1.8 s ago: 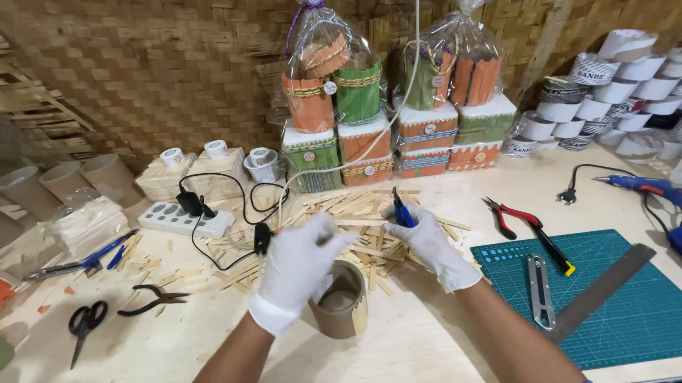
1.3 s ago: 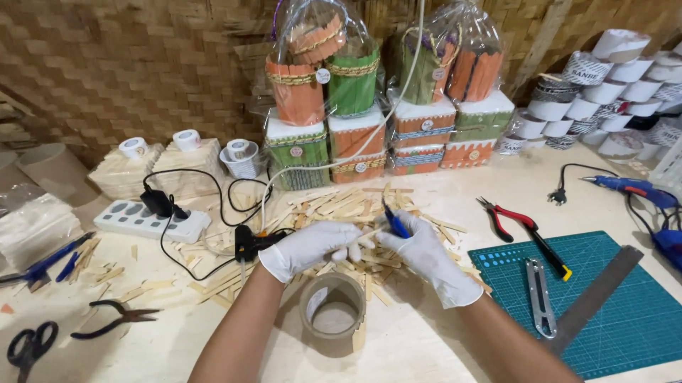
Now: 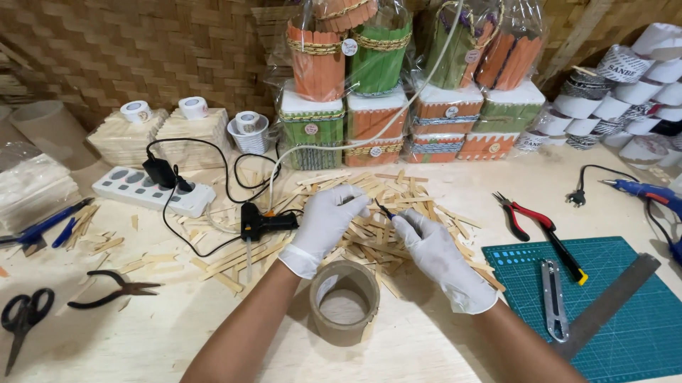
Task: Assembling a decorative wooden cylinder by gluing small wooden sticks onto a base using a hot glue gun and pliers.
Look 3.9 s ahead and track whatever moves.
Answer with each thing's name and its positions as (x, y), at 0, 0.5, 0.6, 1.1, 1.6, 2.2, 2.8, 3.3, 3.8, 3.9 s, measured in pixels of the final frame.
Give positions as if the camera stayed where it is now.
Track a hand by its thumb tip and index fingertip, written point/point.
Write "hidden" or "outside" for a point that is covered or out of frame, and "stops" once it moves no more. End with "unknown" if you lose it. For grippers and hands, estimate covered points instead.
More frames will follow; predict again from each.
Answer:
flat wooden stick: (362, 207) (365, 208) (365, 208) (367, 208) (371, 210) (372, 209) (357, 194) (360, 202) (366, 206) (366, 206)
left hand: (367, 198)/(371, 196) (368, 203)/(371, 197) (368, 203)/(372, 198) (370, 203)/(376, 199) (378, 209)/(383, 204) (378, 208)/(382, 203) (356, 182)/(362, 189) (366, 200)/(368, 199) (370, 203)/(374, 202) (370, 203)/(374, 201)
right hand: (393, 223)/(391, 219) (395, 223)/(391, 224) (395, 222)/(392, 224) (392, 220)/(394, 227) (384, 231)/(401, 239) (387, 224)/(399, 231) (397, 223)/(408, 219) (384, 231)/(397, 231) stops

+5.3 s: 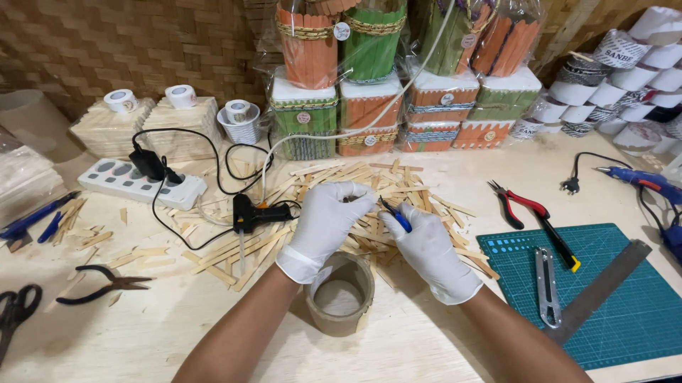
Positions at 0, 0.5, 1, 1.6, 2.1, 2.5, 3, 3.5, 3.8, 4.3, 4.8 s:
blue-handled cutting pliers: (397, 216) (390, 215) (422, 196) (432, 194) (436, 198) (425, 213) (426, 198) (402, 206) (399, 212) stops
flat wooden stick: (371, 201) (359, 195) (373, 203) (389, 214) (391, 216) (386, 217) (397, 216) (373, 197) stops
left hand: (375, 194)/(377, 189) (362, 193)/(365, 190) (370, 196)/(371, 195) (390, 211)/(392, 207) (391, 215)/(392, 217) (383, 216)/(386, 219) (398, 218)/(403, 214) (370, 193)/(373, 196) (380, 192)/(381, 190) (379, 195)/(381, 190) (378, 198)/(380, 193)
right hand: (384, 216)/(394, 224) (387, 226)/(400, 215) (388, 206)/(397, 199) (395, 210)/(403, 200) (396, 210)/(413, 199) (391, 216)/(401, 211) (393, 207)/(398, 197) (386, 209)/(393, 198) (387, 217)/(388, 198) (379, 216)/(383, 214) (385, 221)/(391, 217)

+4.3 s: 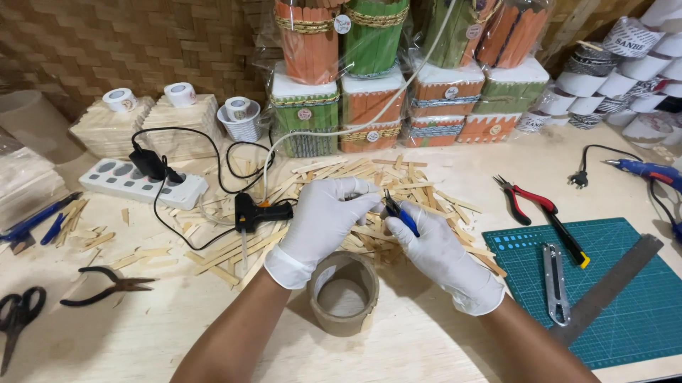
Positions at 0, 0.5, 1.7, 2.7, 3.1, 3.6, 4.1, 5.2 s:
blue-handled cutting pliers: (401, 214) (401, 214) (414, 200) (406, 200) (401, 198) (402, 198) (399, 203) (399, 202)
flat wooden stick: (377, 199) (377, 199) (384, 217) (373, 200) (356, 185) (372, 198) stops
left hand: (382, 194)/(385, 188) (381, 196)/(384, 191) (384, 222)/(387, 210) (391, 189)/(399, 185) (348, 164)/(388, 178) (374, 183)/(383, 183) (377, 191)/(382, 185) (379, 192)/(382, 185)
right hand: (383, 215)/(387, 212) (389, 219)/(395, 215) (380, 220)/(391, 220) (401, 199)/(405, 203) (406, 191)/(406, 197) (406, 205)/(393, 213) (401, 204)/(398, 217) (402, 208)/(398, 209)

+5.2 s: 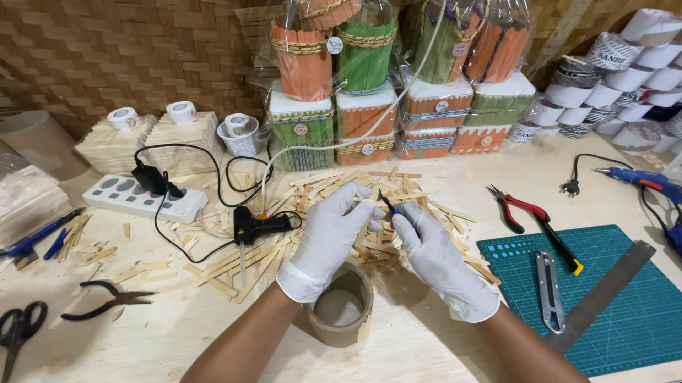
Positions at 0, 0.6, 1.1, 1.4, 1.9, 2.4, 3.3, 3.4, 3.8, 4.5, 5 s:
flat wooden stick: (368, 210) (368, 214) (371, 217) (371, 218) (362, 216) (363, 221) (369, 224) (368, 225) (368, 227) (353, 212) (354, 201)
left hand: (372, 203)/(375, 196) (375, 204)/(379, 199) (375, 207)/(381, 206) (375, 209)/(381, 208) (368, 205)/(377, 199) (369, 206)/(375, 199) (378, 211)/(383, 205) (380, 213)/(385, 207) (379, 216)/(385, 213) (359, 199)/(367, 205) (355, 197)/(364, 194)
right hand: (395, 218)/(392, 219) (396, 219)/(396, 220) (394, 218)/(401, 228) (393, 218)/(401, 226) (397, 216)/(395, 219) (395, 221)/(400, 222) (394, 221)/(390, 217) (395, 221)/(391, 223) (390, 221)/(391, 225) (412, 196)/(380, 207) (392, 210)/(379, 213)

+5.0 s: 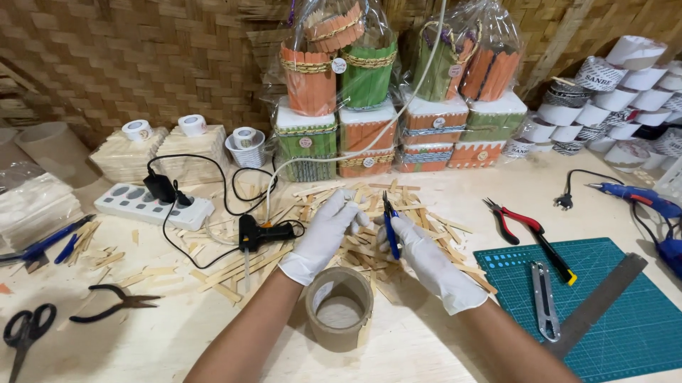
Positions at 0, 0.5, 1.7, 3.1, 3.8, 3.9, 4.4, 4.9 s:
flat wooden stick: (355, 210) (362, 222) (360, 227) (363, 230) stops
left hand: (356, 206)/(365, 203) (368, 212)/(372, 214) (366, 216)/(369, 214) (369, 220)/(372, 220) (370, 218)/(372, 215) (370, 217)/(373, 214) (370, 223)/(372, 220) (372, 222)/(378, 219)
right hand: (391, 218)/(379, 222) (389, 227)/(386, 213) (386, 228)/(380, 220) (388, 229)/(390, 236) (389, 230)/(387, 230) (388, 230)/(388, 231) (385, 231)/(383, 223) (389, 228)/(383, 225)

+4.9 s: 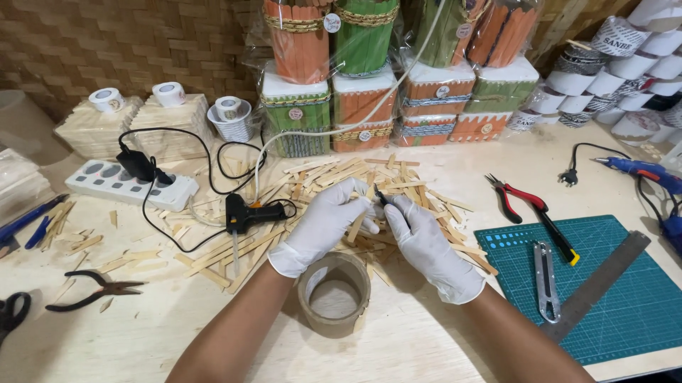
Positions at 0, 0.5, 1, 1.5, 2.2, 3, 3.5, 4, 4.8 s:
blue-handled cutting pliers: (387, 205) (387, 206) (390, 210) (392, 209) (392, 271) stops
flat wooden stick: (360, 215) (360, 215) (361, 215) (352, 196) (343, 183) (376, 196) (387, 188) (372, 196) (358, 195)
left hand: (370, 203)/(376, 199) (367, 203)/(371, 199) (368, 202)/(371, 199) (355, 190)/(362, 187) (350, 181)/(350, 178) (373, 200)/(374, 196) (348, 194)/(351, 193) (378, 214)/(378, 203) (379, 209)/(379, 206)
right hand: (388, 208)/(381, 204) (386, 210)/(383, 206) (384, 210)/(386, 214) (380, 212)/(388, 206) (383, 221)/(382, 221) (369, 221)/(376, 216) (381, 210)/(382, 206) (376, 215)/(379, 211) (373, 223)/(380, 221)

